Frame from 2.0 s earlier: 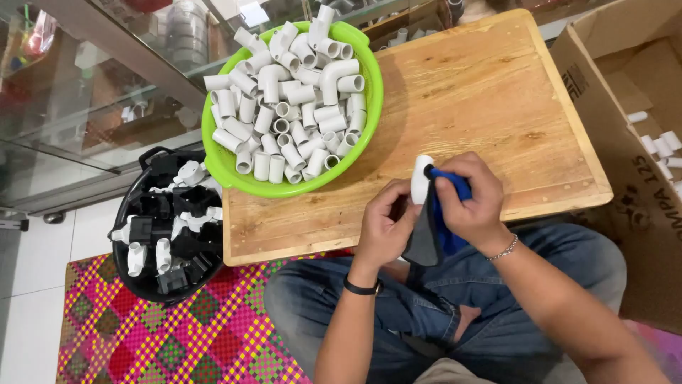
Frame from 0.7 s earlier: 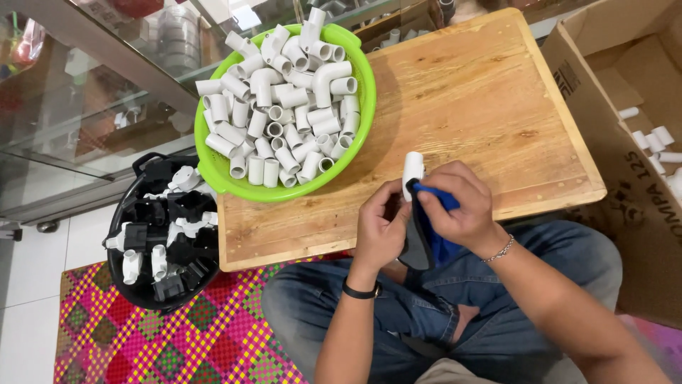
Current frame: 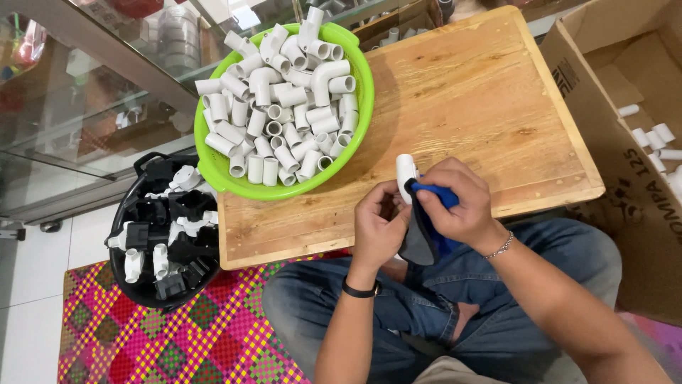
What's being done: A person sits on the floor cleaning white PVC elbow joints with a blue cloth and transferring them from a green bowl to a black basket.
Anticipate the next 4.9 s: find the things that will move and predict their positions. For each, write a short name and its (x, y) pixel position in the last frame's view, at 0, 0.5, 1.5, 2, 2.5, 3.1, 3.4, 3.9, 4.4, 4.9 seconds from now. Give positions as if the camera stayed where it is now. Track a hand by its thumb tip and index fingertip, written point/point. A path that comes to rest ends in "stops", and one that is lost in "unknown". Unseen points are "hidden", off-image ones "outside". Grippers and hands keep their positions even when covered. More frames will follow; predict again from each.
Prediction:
blue and gray cloth: (428, 226) (433, 224) (423, 223) (431, 229) (429, 227) (430, 225) (428, 221) (435, 222) (426, 222) (467, 201)
white PVC elbow joint: (406, 177) (419, 180) (404, 177) (413, 182) (406, 183) (409, 191) (404, 193) (417, 189) (409, 187) (456, 151)
left hand: (420, 205)/(413, 189) (421, 209)/(422, 188) (410, 202)/(409, 175) (425, 204)/(419, 175) (400, 199)/(404, 172) (399, 201)/(409, 177) (396, 199)/(404, 176) (417, 209)/(410, 181) (421, 210)/(408, 182) (466, 173)/(448, 142)
right hand: (417, 188)/(419, 181) (438, 167)/(435, 164) (417, 182)/(418, 177) (436, 164)/(431, 159) (446, 162)/(440, 151) (439, 166)/(427, 157) (433, 175)/(424, 166) (446, 158)/(433, 153) (431, 175)/(430, 167) (494, 140)/(497, 127)

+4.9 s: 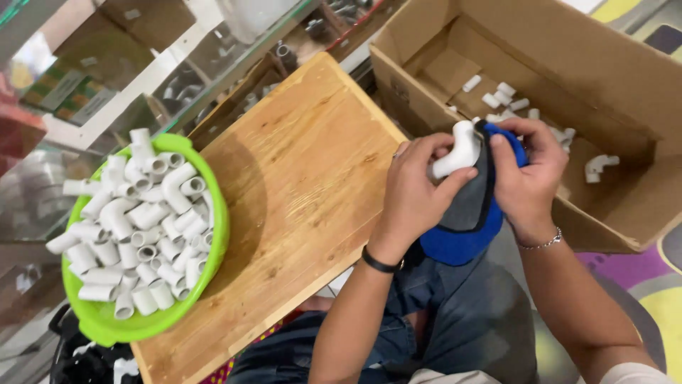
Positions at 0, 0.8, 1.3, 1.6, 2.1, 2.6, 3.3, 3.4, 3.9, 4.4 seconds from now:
blue and gray cloth: (471, 203) (492, 186) (446, 209) (425, 191) (420, 189) (424, 222) (433, 228) (430, 232) stops
white PVC elbow joint: (144, 301) (144, 301) (144, 301) (233, 216) (338, 117) (407, 191) (421, 195) (413, 186) (412, 202) (415, 192)
left hand: (471, 175)/(453, 144) (477, 172)/(474, 138) (399, 167)/(400, 144) (339, 133)/(347, 111) (342, 128)/(347, 114) (420, 207)/(405, 173) (428, 205)/(422, 183) (414, 196)/(412, 178) (418, 211)/(413, 190) (423, 204)/(421, 181)
right hand: (499, 142)/(501, 129) (489, 135)/(484, 122) (403, 135)/(400, 120) (372, 119)/(363, 110) (385, 125)/(378, 114) (423, 186)/(427, 172) (439, 187)/(435, 181) (428, 206)/(431, 193) (426, 193)/(423, 186) (431, 190)/(431, 184)

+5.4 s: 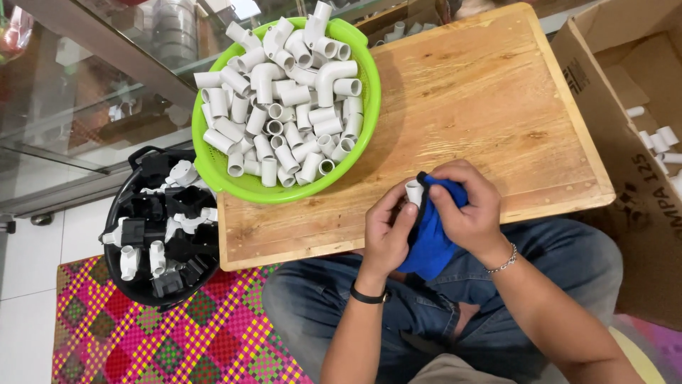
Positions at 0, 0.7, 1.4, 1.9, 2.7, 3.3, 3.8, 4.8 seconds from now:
white PVC elbow joint: (413, 193) (413, 187) (410, 179) (412, 186) (402, 183) stops
left hand: (415, 206)/(418, 179) (413, 200)/(413, 176) (403, 192)/(408, 167) (418, 201)/(412, 173) (405, 191)/(394, 171) (402, 190)/(405, 174) stops
right hand: (432, 184)/(431, 177) (427, 182)/(429, 172) (419, 198)/(419, 193) (434, 178)/(431, 171) (425, 186)/(424, 167) (424, 182)/(418, 171) (425, 181)/(422, 173) (431, 186)/(432, 170)

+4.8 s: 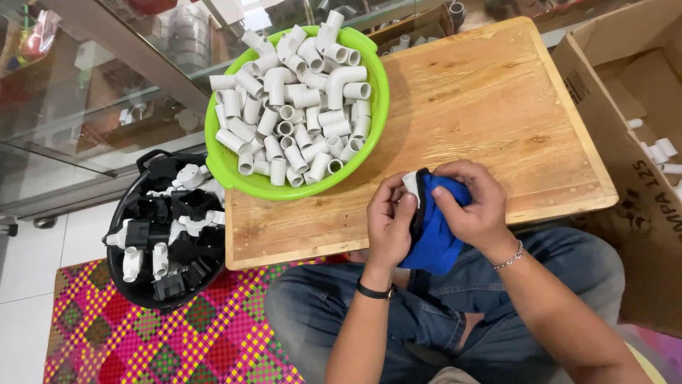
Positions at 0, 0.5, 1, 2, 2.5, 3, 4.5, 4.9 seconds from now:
right hand: (436, 187)/(437, 171) (432, 193)/(432, 185) (426, 198)/(426, 182) (429, 188)/(427, 181) (434, 188)/(429, 183) (428, 204)/(425, 200) (434, 185)/(434, 179) (431, 189)/(431, 184)

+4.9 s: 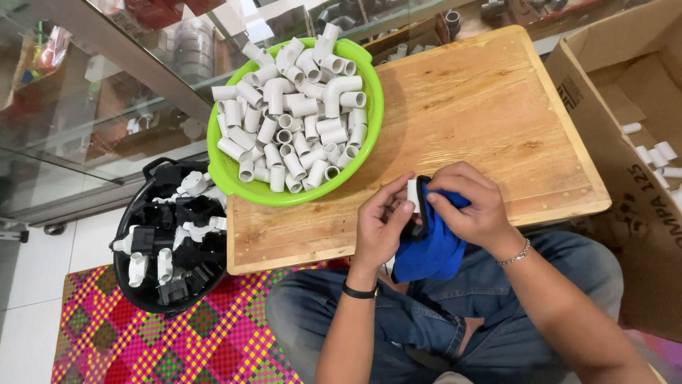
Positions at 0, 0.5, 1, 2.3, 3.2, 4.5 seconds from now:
right hand: (427, 193)/(428, 189) (424, 197)/(426, 194) (430, 190)/(430, 183) (427, 190)/(429, 182) (427, 195)/(426, 191) (443, 175)/(441, 170)

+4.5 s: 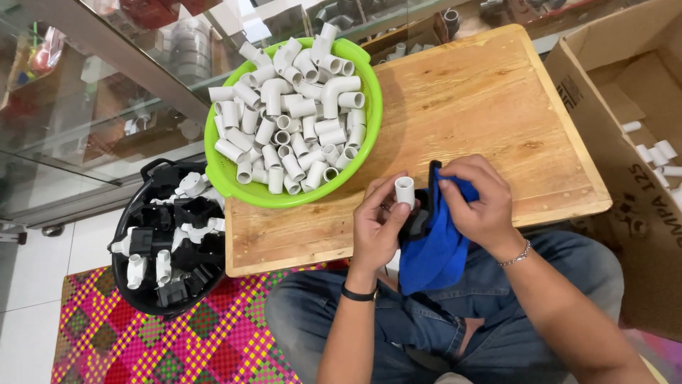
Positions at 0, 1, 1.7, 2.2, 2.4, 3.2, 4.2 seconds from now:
white PVC elbow joint: (405, 192) (414, 194) (413, 196) (415, 202) (410, 197) (404, 191) (410, 194)
left hand: (409, 203)/(403, 172) (420, 207)/(413, 184) (425, 202)/(413, 185) (425, 205)/(418, 192) (419, 203)/(411, 187) (407, 204)/(404, 182) (411, 207)/(401, 186)
right hand: (442, 176)/(439, 170) (430, 196)/(427, 190) (433, 197)/(428, 191) (435, 187)/(427, 184) (427, 202)/(421, 198) (420, 204)/(421, 196) (425, 193)/(425, 187)

